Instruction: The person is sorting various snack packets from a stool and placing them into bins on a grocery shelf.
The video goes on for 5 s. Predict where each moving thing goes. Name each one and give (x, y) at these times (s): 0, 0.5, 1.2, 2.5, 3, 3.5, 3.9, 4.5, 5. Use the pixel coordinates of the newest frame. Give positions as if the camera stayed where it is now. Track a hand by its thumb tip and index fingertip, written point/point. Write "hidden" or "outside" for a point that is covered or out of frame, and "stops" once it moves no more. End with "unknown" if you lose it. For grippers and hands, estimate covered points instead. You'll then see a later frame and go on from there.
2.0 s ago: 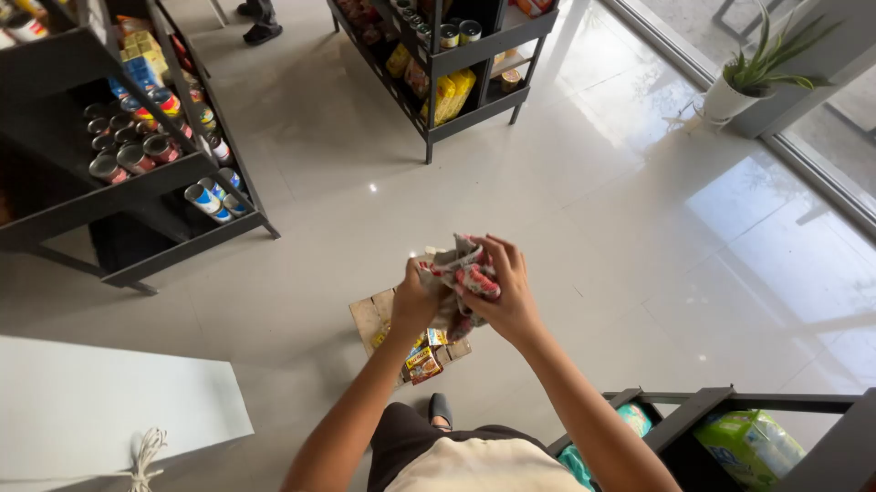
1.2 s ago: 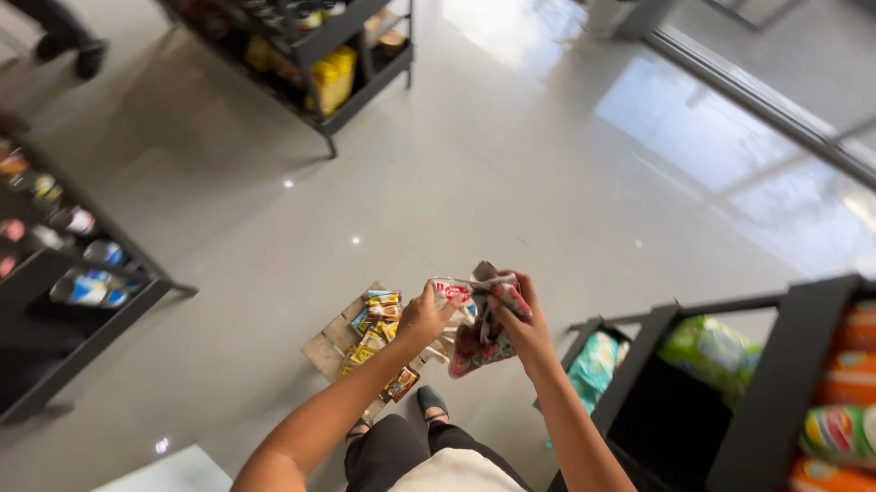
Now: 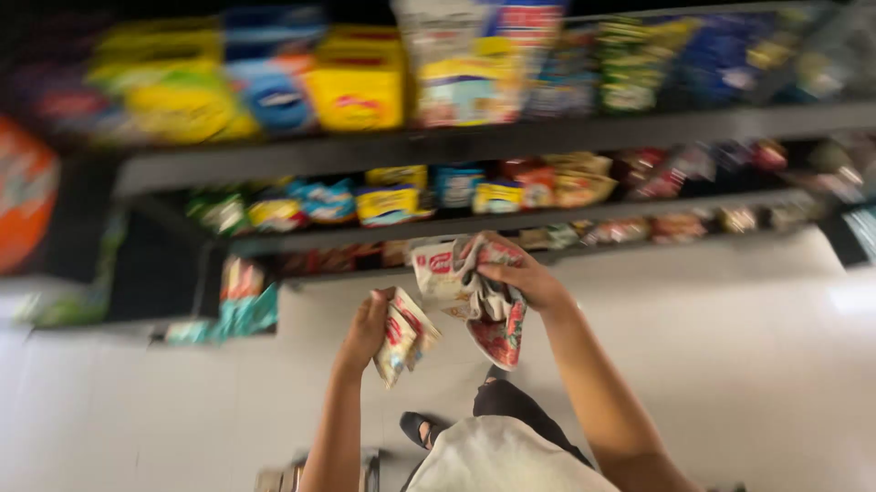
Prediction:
grey and red floral cloth: (495, 301) (856, 307) outside outside outside (836, 87) (855, 96) outside outside
bunch of white Cerelac sachets: (404, 335) (692, 286) (855, 235) outside outside outside outside outside outside
single white Cerelac sachet: hidden hidden hidden outside outside (836, 56) outside outside outside
left hand: (381, 293)/(404, 294) (721, 267)/(709, 265) outside/(834, 229) outside outside outside outside outside outside
right hand: (474, 271)/(464, 248) (853, 279)/(821, 248) outside outside outside (827, 49)/(821, 42) (867, 48)/(852, 33) outside outside

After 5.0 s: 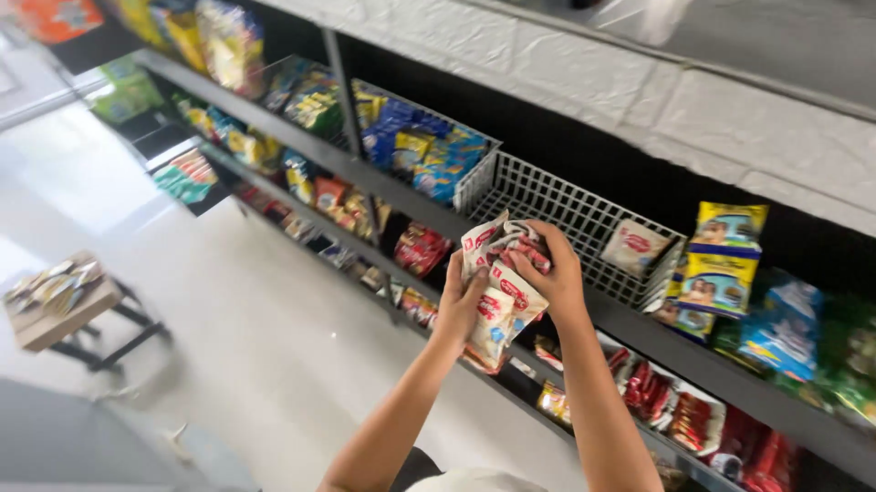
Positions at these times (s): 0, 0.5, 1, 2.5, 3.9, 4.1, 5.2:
grey and red floral cloth: (523, 250) (354, 303) (303, 442) outside outside outside outside
bunch of white Cerelac sachets: (495, 301) (356, 346) outside outside outside outside outside
left hand: (492, 270)/(479, 245) (340, 321)/(325, 318) outside unknown
right hand: (508, 258)/(524, 226) (344, 320)/(338, 288) (289, 463)/(268, 428) outside outside outside outside

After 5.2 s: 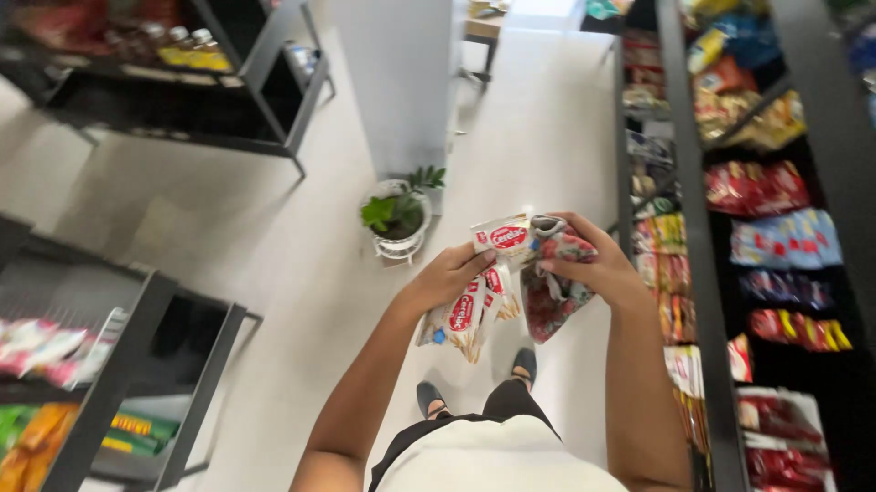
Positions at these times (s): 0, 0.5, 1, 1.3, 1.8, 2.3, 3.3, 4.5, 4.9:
grey and red floral cloth: (556, 280) (591, 324) (436, 288) (447, 291) (424, 258) (388, 254) (493, 264) (812, 394) (763, 345)
bunch of white Cerelac sachets: (472, 294) (500, 307) (382, 295) (364, 301) (420, 324) (411, 347) (486, 324) (710, 363) (682, 333)
single white Cerelac sachet: hidden hidden hidden hidden hidden hidden hidden (841, 337) (748, 272)
left hand: (487, 261)/(494, 261) (532, 279)/(506, 288) (378, 259)/(398, 267) (342, 269)/(361, 292) (403, 273)/(409, 301) (390, 297)/(396, 323) (480, 277)/(478, 295) (734, 321)/(727, 343) (709, 302)/(704, 306)
right hand: (541, 277)/(542, 224) (588, 312)/(563, 274) (429, 293)/(423, 278) (433, 292)/(429, 266) (411, 260)/(406, 248) (373, 257)/(381, 234) (484, 273)/(484, 256) (839, 373)/(852, 355) (758, 307)/(760, 293)

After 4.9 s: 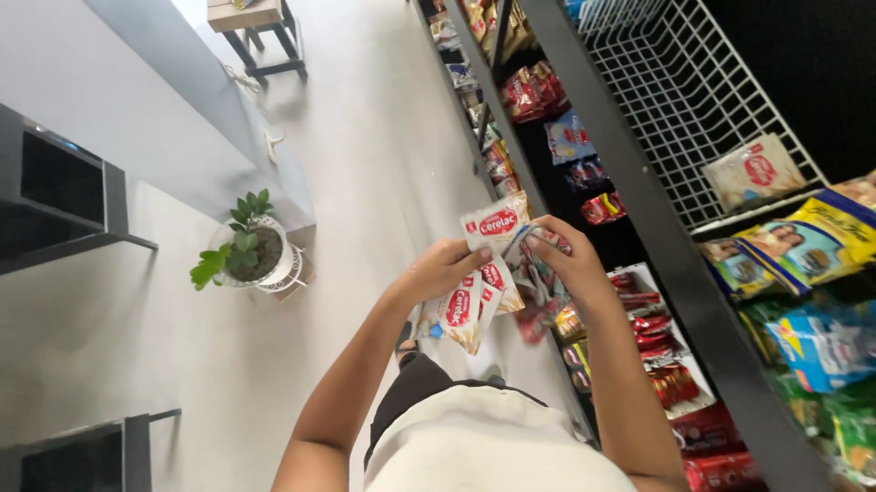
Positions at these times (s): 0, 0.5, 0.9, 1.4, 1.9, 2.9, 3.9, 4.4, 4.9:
grey and red floral cloth: (542, 280) (502, 247) (577, 260) (676, 222) (637, 229) (619, 220) (379, 120) (312, 95) (313, 11)
bunch of white Cerelac sachets: (474, 301) (423, 255) (514, 217) (629, 162) (706, 180) (669, 105) (335, 79) (255, 80) (277, 29)
single white Cerelac sachet: (495, 223) (472, 198) (592, 195) (704, 160) (733, 185) (712, 168) hidden hidden hidden
left hand: (482, 262)/(488, 263) (454, 223)/(429, 227) (556, 197)/(548, 189) (700, 144)/(718, 145) (760, 164)/(766, 172) (685, 50)/(687, 57) (349, 79)/(329, 78) (268, 69)/(266, 75) (284, 24)/(287, 29)
right hand: (524, 247)/(526, 231) (489, 218)/(496, 192) (600, 224)/(614, 216) (706, 194)/(744, 172) (673, 196)/(687, 200) (659, 184)/(689, 180) (358, 87)/(366, 83) (278, 75)/(278, 75) outside

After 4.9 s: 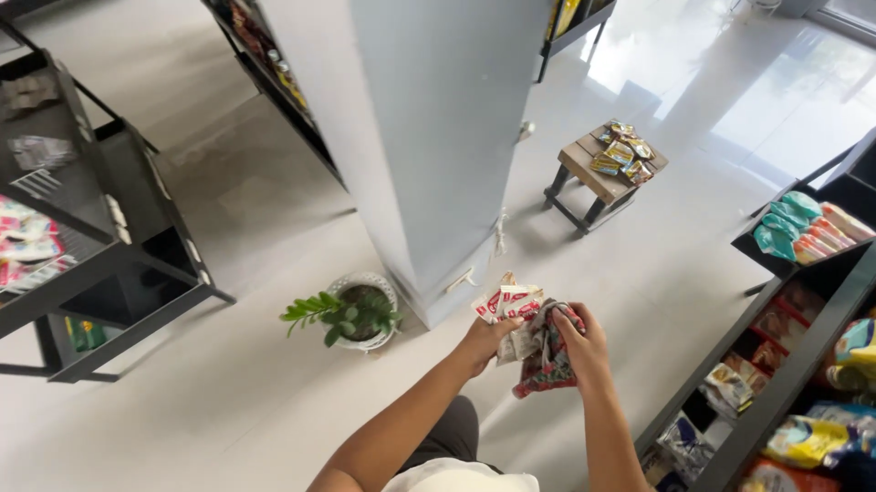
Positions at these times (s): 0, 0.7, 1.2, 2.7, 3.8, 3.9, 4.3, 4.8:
grey and red floral cloth: (547, 353) (682, 102) (684, 57) (728, 61) (668, 159) (649, 181) (616, 281) (560, 325)
bunch of white Cerelac sachets: (511, 313) (621, 119) (645, 68) (693, 79) (684, 155) (681, 181) (641, 306) (540, 425)
left hand: (516, 324)/(521, 318) (631, 125)/(624, 121) (662, 66)/(648, 69) (709, 77)/(687, 77) (685, 144)/(672, 145) (683, 168)/(672, 168) (637, 286)/(624, 303) (528, 392)/(517, 427)
right hand: (557, 315)/(556, 310) (683, 78)/(698, 73) (680, 53)/(680, 41) (726, 58)/(719, 42) (660, 158)/(654, 147) (637, 180)/(628, 169) (604, 286)/(585, 271) (551, 348)/(522, 365)

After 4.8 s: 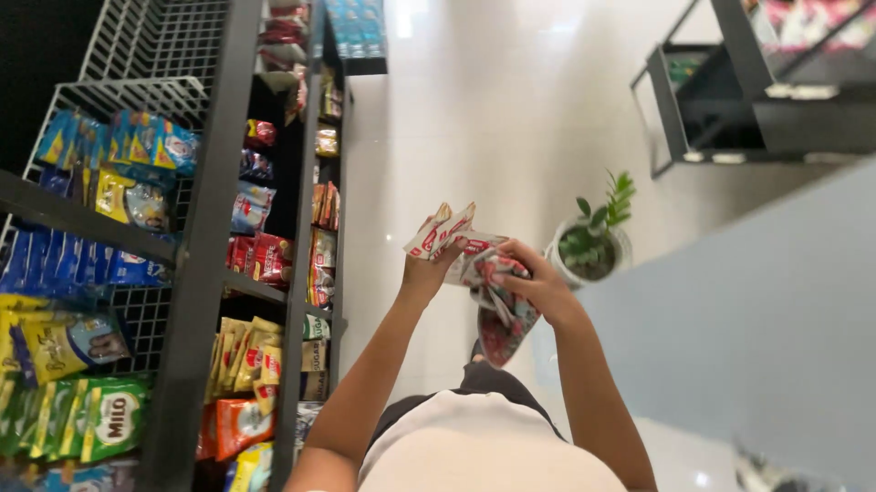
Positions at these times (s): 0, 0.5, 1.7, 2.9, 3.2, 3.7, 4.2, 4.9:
grey and red floral cloth: (502, 307) (502, 184) outside outside outside outside outside outside
bunch of white Cerelac sachets: (446, 238) (462, 149) outside outside outside outside outside outside
left hand: (472, 246)/(457, 220) (478, 144)/(468, 140) outside outside outside outside outside outside
right hand: (492, 280)/(495, 251) (493, 198)/(498, 179) outside outside outside outside outside outside

